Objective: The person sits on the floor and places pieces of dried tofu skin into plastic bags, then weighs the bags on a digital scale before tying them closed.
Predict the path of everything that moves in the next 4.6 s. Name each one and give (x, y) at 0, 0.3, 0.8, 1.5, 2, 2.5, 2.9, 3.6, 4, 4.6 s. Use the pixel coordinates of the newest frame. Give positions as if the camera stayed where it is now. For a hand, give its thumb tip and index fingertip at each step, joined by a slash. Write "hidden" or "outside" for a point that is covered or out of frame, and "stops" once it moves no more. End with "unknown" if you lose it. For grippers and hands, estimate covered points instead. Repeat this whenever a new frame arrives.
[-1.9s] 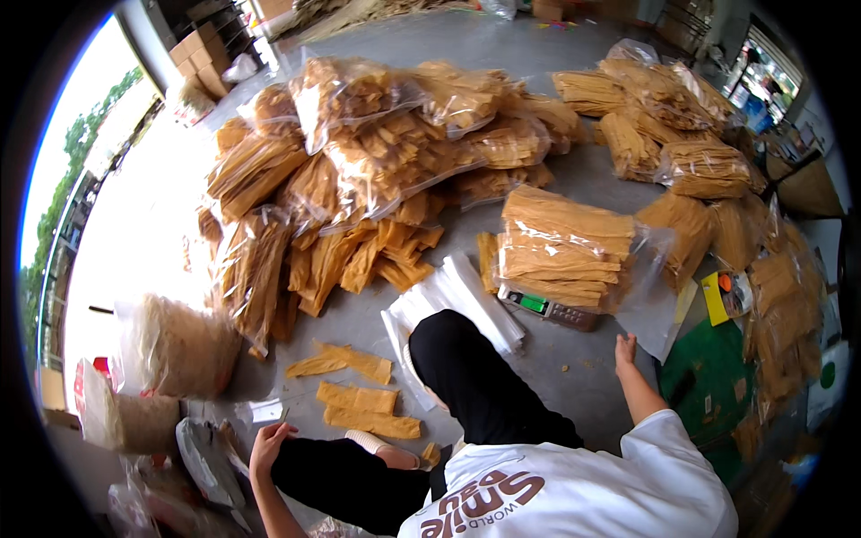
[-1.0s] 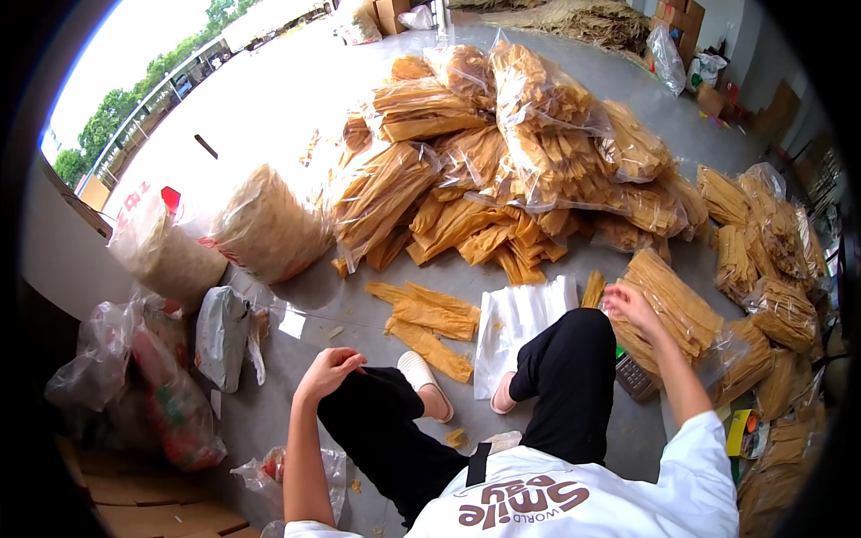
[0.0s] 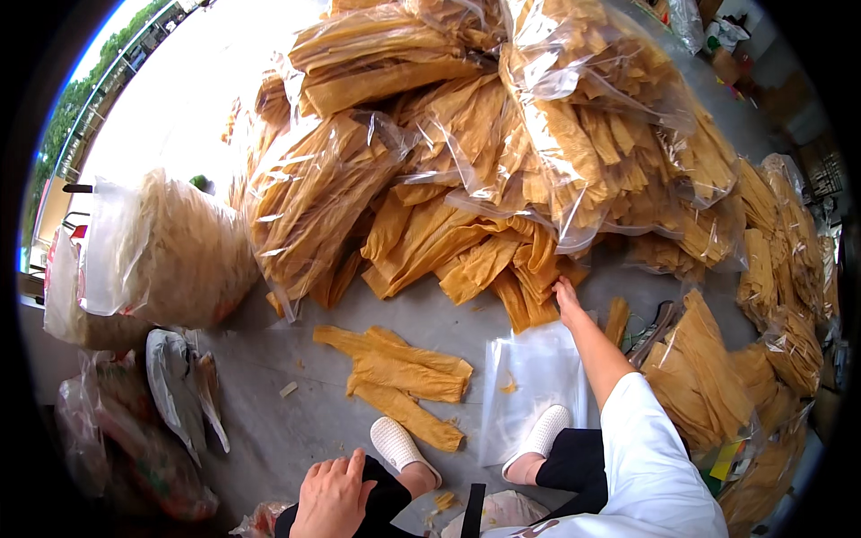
bundle of dried tofu skin sheets: (527, 299) (517, 297) (513, 317) outside (326, 488) (315, 454) outside hidden hidden (719, 504)
narrow dried tofu skin piece: hidden hidden hidden (536, 399) (511, 316) (509, 296) (567, 401) hidden hidden hidden
left hand: (370, 486)/(358, 455) (374, 483)/(363, 449) (387, 487)/(373, 456) (463, 513)/(505, 505) (379, 457)/(342, 424) (373, 480)/(329, 432) (478, 506)/(480, 443) unknown
right hand: (551, 281)/(554, 276) (536, 282)/(540, 280) (518, 315)/(525, 316) (505, 497)/(506, 464) (523, 323)/(517, 311) (521, 326)/(519, 317) (583, 402)/(598, 366) outside/(720, 504) unknown

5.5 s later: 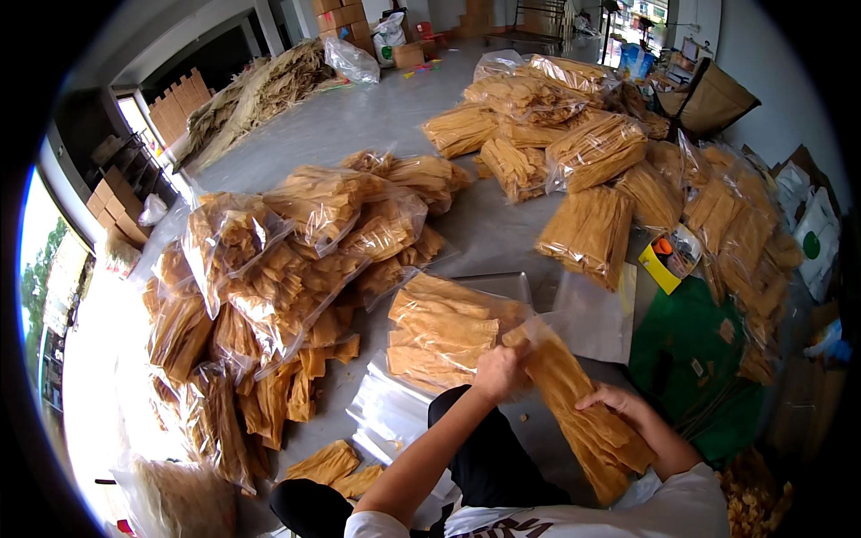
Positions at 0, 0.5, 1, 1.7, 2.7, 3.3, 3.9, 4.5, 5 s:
clear plastic bag of tofu skin: (451, 330) (434, 333) (434, 337) (440, 344) (440, 342) (428, 341) (471, 292) (483, 295) (483, 295)
bundle of dried tofu skin sheets: (581, 410) (551, 385) (539, 389) (529, 391) hidden hidden hidden hidden hidden
left hand: (527, 359)/(525, 346) (475, 336)/(480, 342) (469, 322)/(465, 329) (531, 391)/(528, 384) (532, 366)/(521, 369) (487, 341)/(487, 344) (265, 493)/(250, 472) (265, 510)/(264, 502) (265, 523)/(265, 516)
right hand: (580, 404)/(567, 395) (561, 396)/(544, 375) (535, 397)/(535, 367) (515, 371)/(505, 358) (524, 355)/(530, 337) (486, 357)/(479, 357) (546, 218)/(539, 220) (578, 262)/(592, 257) (568, 339)/(588, 326)

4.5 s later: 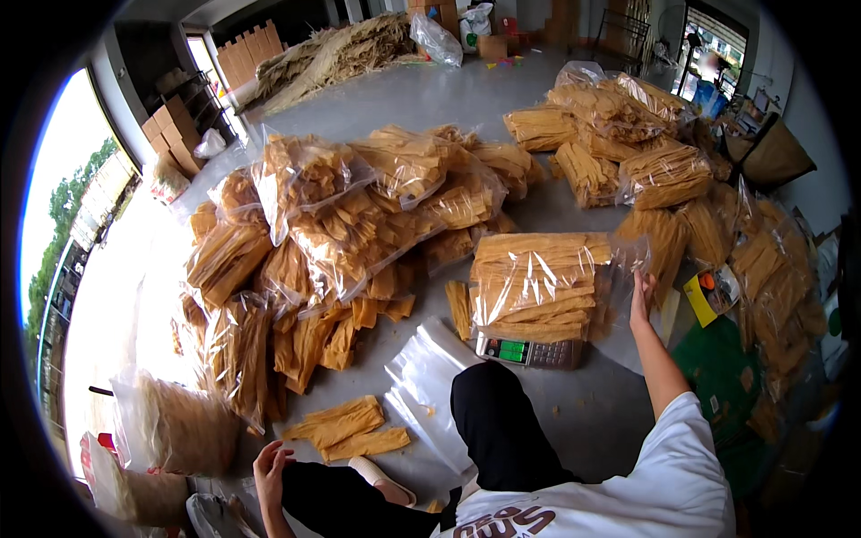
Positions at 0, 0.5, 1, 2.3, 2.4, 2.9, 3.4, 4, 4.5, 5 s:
pair of dried tofu skin strips: hidden hidden (330, 347) (348, 348) (348, 349) (371, 384) (393, 388) (390, 413) (333, 427) (368, 414)
left hand: (281, 452)/(282, 444) (276, 466)/(277, 458) (296, 468)/(284, 449) (344, 351)/(342, 365) (345, 353)/(342, 366) (378, 402)/(377, 406) (396, 430)/(389, 422) (387, 497)/(372, 465) (299, 431)/(299, 417) (325, 430)/(330, 423)
right hand: (635, 270)/(647, 270) (608, 343)/(627, 335) (506, 336)/(509, 306) (495, 355)/(489, 343) (497, 355)/(490, 343) (496, 364)/(488, 352) (437, 402)/(445, 358) (410, 450)/(399, 419) (421, 441)/(417, 419) (411, 448)/(406, 427)

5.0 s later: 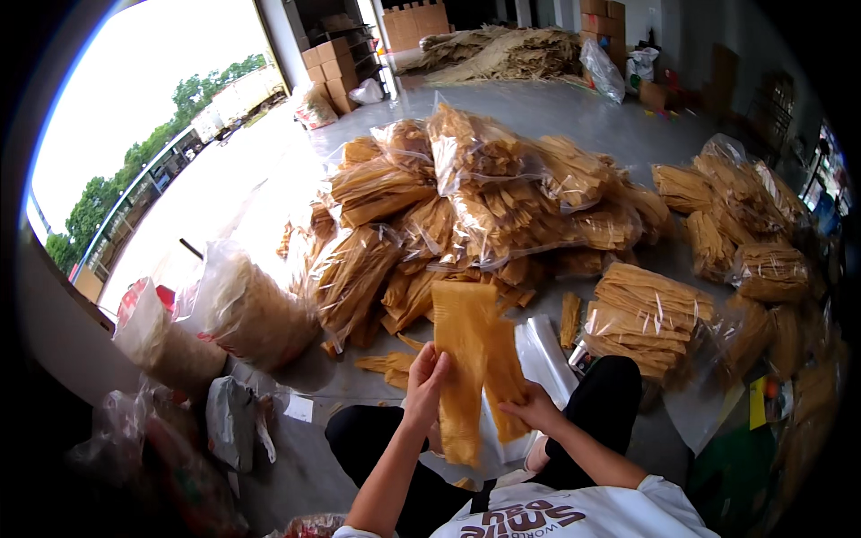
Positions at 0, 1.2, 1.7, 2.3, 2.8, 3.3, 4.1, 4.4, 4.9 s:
clear plastic bag of tofu skin: (646, 320) (646, 320) (646, 320) (640, 322) (639, 323) (630, 325) (625, 320) stops
pair of dried tofu skin strips: (475, 363) (696, 332) (719, 390) (700, 408) (697, 409) (699, 405) (684, 400) (686, 401) (660, 376)
left hand: (446, 354)/(452, 350) (657, 337)/(646, 314) (664, 352)/(661, 339) (679, 369)/(672, 347) (681, 358)/(674, 358) (670, 333)/(662, 329) (661, 347)/(655, 331) (666, 370)/(672, 365) (683, 372)/(679, 374)
right hand: (498, 407)/(500, 388) (687, 386)/(711, 359) (718, 406)/(730, 392) (706, 423)/(711, 402) (707, 423)/(712, 400) (706, 417)/(708, 399) (690, 410)/(693, 395) (690, 406)/(691, 395) (668, 370)/(665, 364)

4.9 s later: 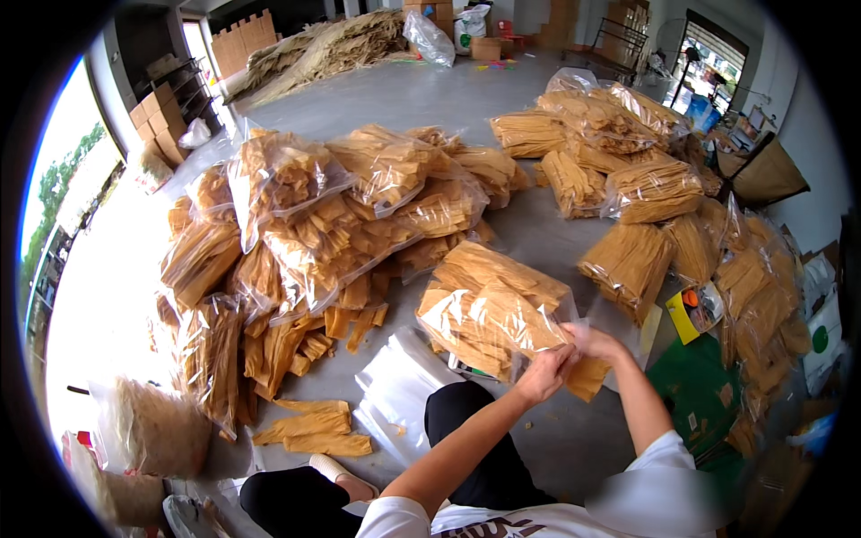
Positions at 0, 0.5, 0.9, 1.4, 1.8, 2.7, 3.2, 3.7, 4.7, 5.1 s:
clear plastic bag of tofu skin: (494, 312) (497, 311) (490, 310) (491, 310) (495, 309) (520, 304) stops
left hand: (579, 359)/(574, 362) (584, 363)/(581, 364) (574, 362)/(572, 364) (583, 378)/(578, 380) (566, 359)/(570, 340) (275, 460)/(270, 446) (270, 463)/(266, 449) (272, 465)/(269, 451) (335, 446)/(336, 451) (362, 441)/(358, 447)
right hand: (563, 350)/(558, 342) (573, 345)/(569, 342) (555, 339)/(549, 341) (540, 339)/(534, 335) (570, 344)/(560, 336) (611, 305)/(605, 307) (607, 383)/(626, 375) (591, 398)/(601, 388) (471, 395)/(466, 376) (466, 391)/(462, 378)

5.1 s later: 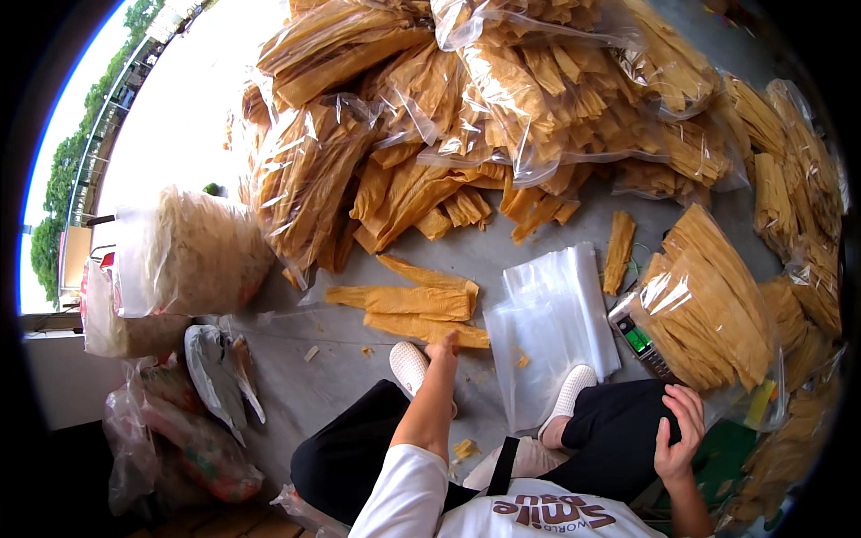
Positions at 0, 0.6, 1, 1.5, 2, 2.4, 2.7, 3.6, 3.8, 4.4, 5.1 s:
long dried tofu skin strip: (428, 330) (474, 340) (538, 354) (511, 320) (480, 326) stops
flat dried tofu skin strip: (420, 303) (420, 303) (420, 303) (420, 303) (420, 303) (424, 320) (491, 292) (758, 472) (745, 447) (746, 424) (735, 433)
left hand: (454, 332)/(445, 335) (501, 357)/(495, 349) (532, 359)/(526, 348) (476, 352)/(468, 341) (448, 306)/(449, 276) (462, 305)/(464, 298) (497, 260)/(489, 250) (706, 405)/(709, 370) (698, 398)/(696, 364) (694, 431)/(709, 409) (693, 440)/(720, 423)
right hand: (665, 420)/(669, 400) (665, 429)/(668, 409) (672, 443)/(676, 427) (676, 448)/(680, 433) (677, 436)/(678, 423) (679, 432)/(680, 420) (667, 439)/(670, 426) (731, 468)/(741, 461) (726, 450)/(737, 443) (743, 431)/(742, 420) (722, 436)/(726, 427)

